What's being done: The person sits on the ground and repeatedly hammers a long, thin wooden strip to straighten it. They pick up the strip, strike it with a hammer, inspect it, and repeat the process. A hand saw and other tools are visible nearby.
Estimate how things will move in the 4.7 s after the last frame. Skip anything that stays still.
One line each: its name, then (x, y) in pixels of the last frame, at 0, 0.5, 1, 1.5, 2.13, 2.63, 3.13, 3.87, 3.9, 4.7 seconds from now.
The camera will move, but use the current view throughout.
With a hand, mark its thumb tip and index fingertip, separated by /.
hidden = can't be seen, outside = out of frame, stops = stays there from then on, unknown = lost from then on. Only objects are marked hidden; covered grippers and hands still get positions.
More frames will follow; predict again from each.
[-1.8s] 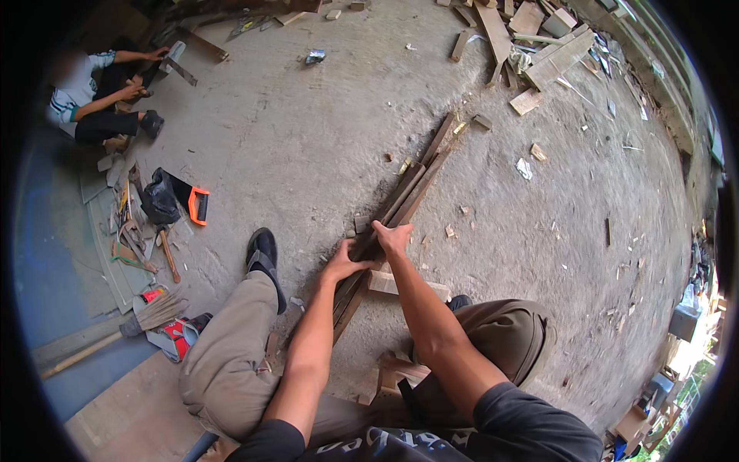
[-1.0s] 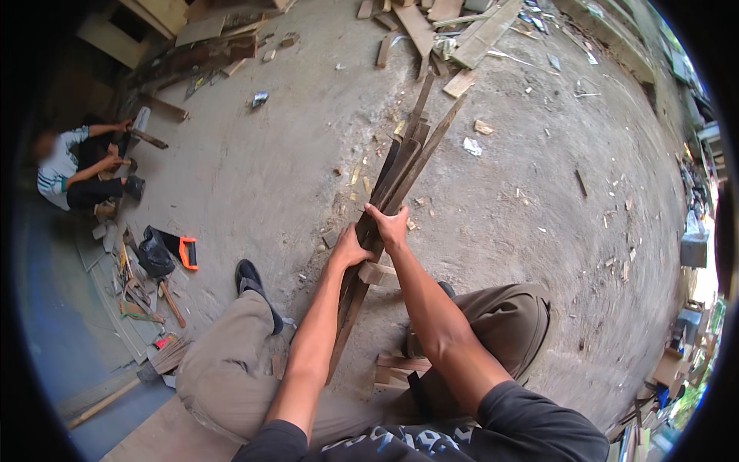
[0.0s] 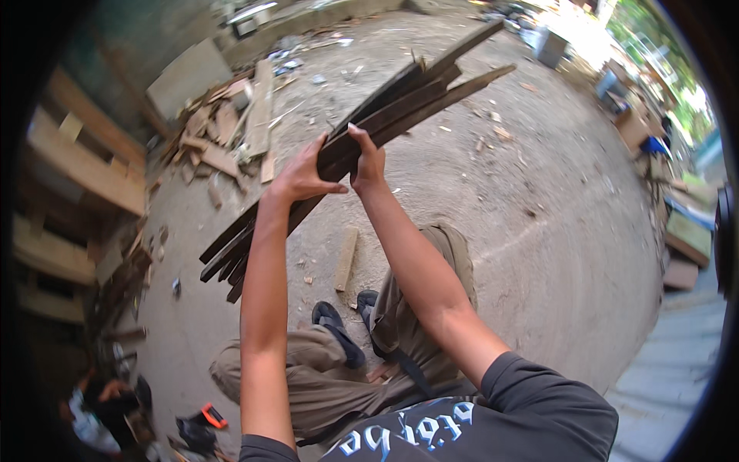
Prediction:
bundle of dark wooden strips: (344, 152) (381, 235) (370, 225) (354, 221) (335, 220) (317, 214) stops
long thin brown wooden strip: hidden hidden hidden hidden (362, 232) (355, 224) (341, 222) (337, 220) (337, 221) (367, 221)
long grey-brown wooden strip: hidden hidden hidden hidden hidden (320, 229) (299, 231) (293, 231) (293, 231) (291, 253)
short pale wooden block: (346, 259) (346, 259) (346, 259) (346, 259) (346, 259) (346, 259) (345, 260) (363, 231) (363, 231) (366, 239)
left hand: (340, 187)/(322, 133) (354, 265)/(350, 241) (349, 253)/(342, 232) (331, 247)/(321, 232) (318, 237)/(308, 232) (324, 252)/(310, 243) (300, 243)/(289, 234) (317, 238)/(311, 233) (318, 240)/(312, 235) (292, 282)/(278, 282)
right hand: (350, 130)/(356, 125) (393, 221)/(399, 222) (384, 210)/(387, 213) (379, 218)/(378, 220) (355, 227)/(365, 234) (359, 212)/(365, 211) (343, 244)/(361, 237) (368, 223)/(392, 208) (367, 224)/(389, 206) (358, 214)/(369, 216)

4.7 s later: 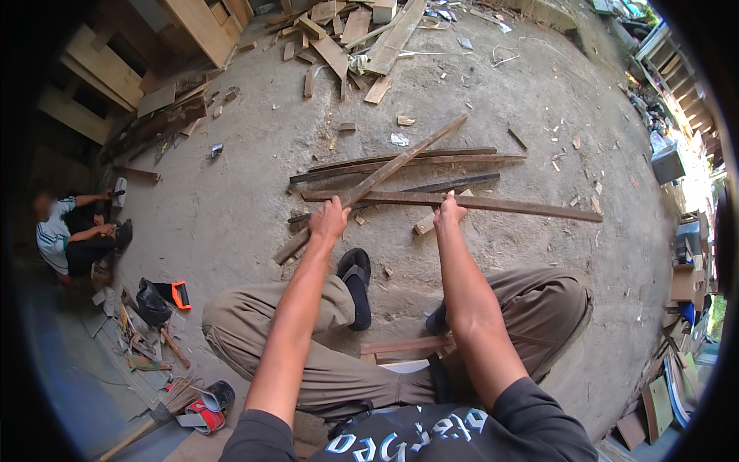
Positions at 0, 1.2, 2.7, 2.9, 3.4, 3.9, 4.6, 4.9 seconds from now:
long thin brown wooden strip: (453, 201) (465, 228) hidden hidden hidden hidden hidden hidden
black plastic bag: (151, 303) (151, 303) (151, 303) (151, 303) (151, 303) (151, 303) (179, 323) (179, 327)
left hand: (351, 212)/(335, 204) (329, 188)/(315, 172) (144, 372)/(142, 363) (159, 392)/(160, 388) (185, 362)/(181, 364) (182, 338)/(173, 346) (176, 346)/(186, 351) (185, 330)/(190, 339)
right hand: (450, 189)/(456, 197) (500, 214)/(503, 220) (213, 248)/(225, 247) (198, 291)/(205, 284) (208, 306)/(211, 300) (149, 305)/(130, 285) (199, 334)/(194, 338) (178, 322)/(168, 324)

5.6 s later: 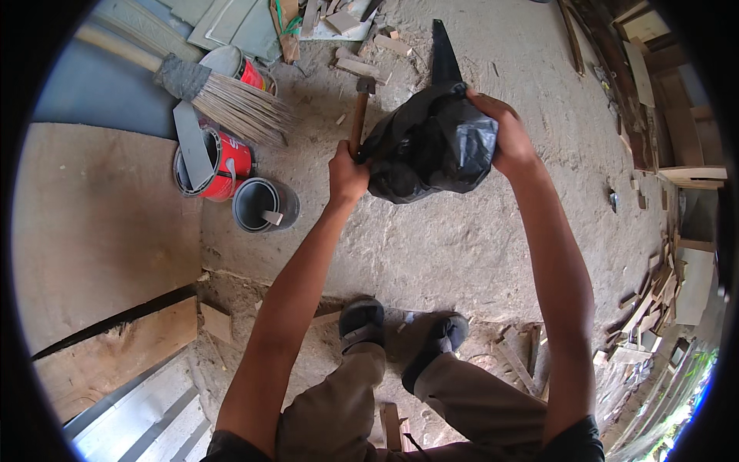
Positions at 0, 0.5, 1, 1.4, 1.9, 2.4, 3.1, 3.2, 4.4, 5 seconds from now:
claw hammer with wooden handle: (359, 121) (382, 126) (383, 120) (387, 122) (366, 144) (335, 185) (440, 102) (440, 105) (404, 145) (361, 180)
black plastic bag: (430, 144) (449, 165) (440, 172) (435, 174) (412, 186) (385, 222) (408, 230) (408, 230) (408, 230) (395, 221)
black plastic bag: hidden hidden hidden (484, 193) (513, 111) (449, 185) (463, 181) (464, 182) (471, 194) (474, 187)
left hand: (372, 158)/(356, 151) (383, 161)/(369, 152) (409, 153)/(384, 148) (415, 159)/(394, 150) (377, 180)/(365, 169) (360, 217)/(339, 206) (442, 144)/(417, 126) (434, 145)/(416, 129) (417, 202)/(384, 188) (370, 224)/(352, 209)
right hand: (474, 91)/(457, 94) (510, 133)/(496, 135) (458, 189)/(433, 169) (490, 163)/(479, 149) (550, 91)/(542, 87) (464, 180)/(456, 158) (450, 169)/(442, 147) (450, 175)/(444, 157) (446, 165)/(441, 152) (474, 176)/(474, 175)

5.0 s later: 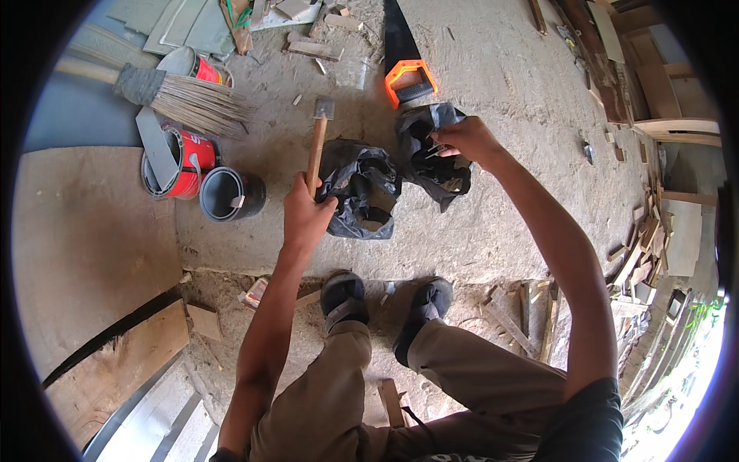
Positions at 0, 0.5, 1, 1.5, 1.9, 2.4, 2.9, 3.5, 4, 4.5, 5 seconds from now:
claw hammer with wooden handle: (316, 152) (284, 168) (283, 170) (346, 215) (395, 217) (582, 379) (612, 420) (534, 431) (545, 391) (569, 365) (560, 354)
black plastic bag: (359, 191) (349, 188) (349, 187) (406, 231) (531, 317) (477, 311) (455, 308) (427, 304) stops
left hand: (334, 196)/(315, 184) (313, 203)/(300, 188) (311, 203)/(299, 186) (365, 236)/(349, 220) (381, 214)/(353, 185) (500, 308)/(480, 260) (604, 383)/(596, 370) (537, 403)/(533, 394) (528, 366)/(545, 352) (529, 340)/(542, 326) (529, 334)/(532, 321)
right hand: (435, 135)/(435, 135) (369, 186)/(375, 189) (368, 207)/(363, 172) (463, 268)/(456, 264) (547, 322)/(545, 314) (475, 332)/(485, 311) (607, 397)/(593, 372) (545, 426)/(540, 421) (535, 386)/(531, 387) (556, 361)/(556, 362) (541, 358)/(553, 344)

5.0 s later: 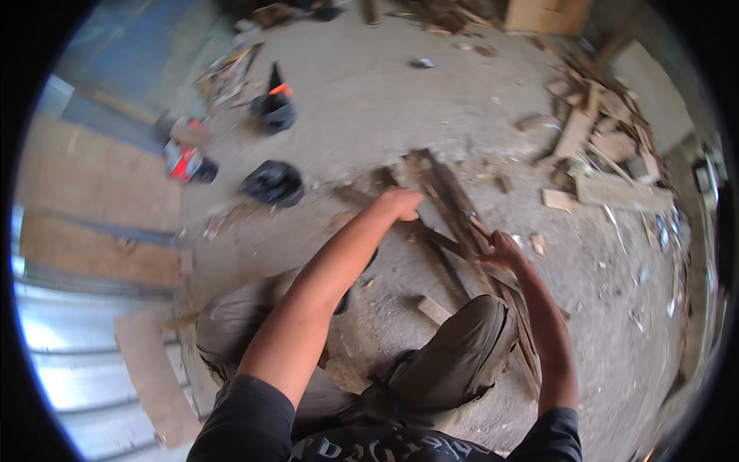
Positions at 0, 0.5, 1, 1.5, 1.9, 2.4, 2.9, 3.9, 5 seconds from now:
long thin brown wooden strip: (485, 254) (485, 254) (477, 308) (476, 322) (444, 294) stops
claw hammer with wooden handle: (483, 231) (460, 236) (482, 304) (467, 307) (396, 265) stops
hand saw with orange handle: (278, 83) (278, 83) (278, 83) (278, 83) (278, 83) (278, 83) (278, 83) (278, 84) (380, 127)
left hand: (411, 213)/(413, 202) (413, 242)/(414, 230) (422, 234)/(423, 223) (412, 256)/(418, 243) (325, 241)/(322, 229) (239, 221)/(234, 211) (216, 180)/(212, 173) (274, 183)/(260, 172) (343, 141)/(342, 134)
right hand: (478, 259)/(492, 241) (468, 256)/(474, 244) (491, 319)/(495, 311) (469, 321)/(477, 312) (404, 278)/(405, 264) (363, 188)/(360, 175) (300, 140)/(303, 130) (299, 106)/(289, 100) (391, 157)/(400, 136)

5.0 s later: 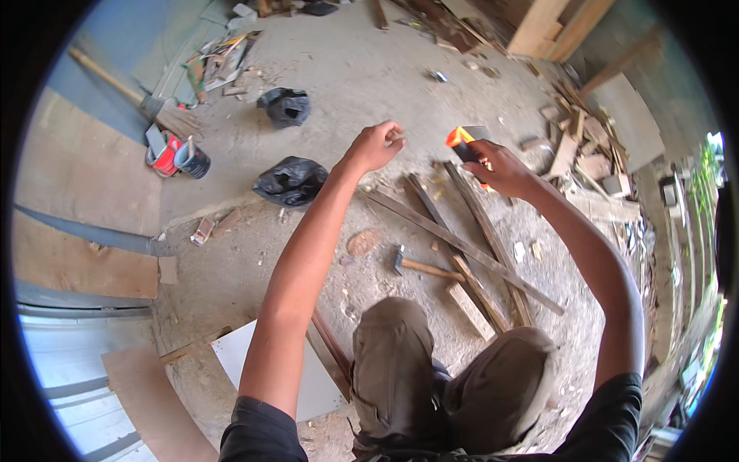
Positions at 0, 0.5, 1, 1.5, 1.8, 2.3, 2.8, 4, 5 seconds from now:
long thin brown wooden strip: (485, 300) (511, 322) (520, 339) (526, 349) (529, 355) (519, 346) (561, 334) (587, 312) (563, 286)
hand saw with orange handle: (466, 139) (556, 307) (539, 380) (513, 399) (515, 402) (509, 400) (534, 380) stops
left hand: (405, 141)/(399, 134) (474, 270)/(477, 263) (494, 326)/(501, 315) (487, 322)/(496, 316) (488, 324)/(495, 316) (472, 327)/(466, 318) (531, 320)/(514, 323) (562, 261)/(556, 261) (555, 289)/(555, 285)
right hand: (467, 168)/(469, 148) (518, 328)/(525, 311) (494, 404)/(506, 395) (472, 400)/(485, 394) (500, 385)/(505, 386) (472, 395)/(488, 391) (512, 374)/(521, 367) (545, 357)/(544, 346) (543, 363)/(570, 354)

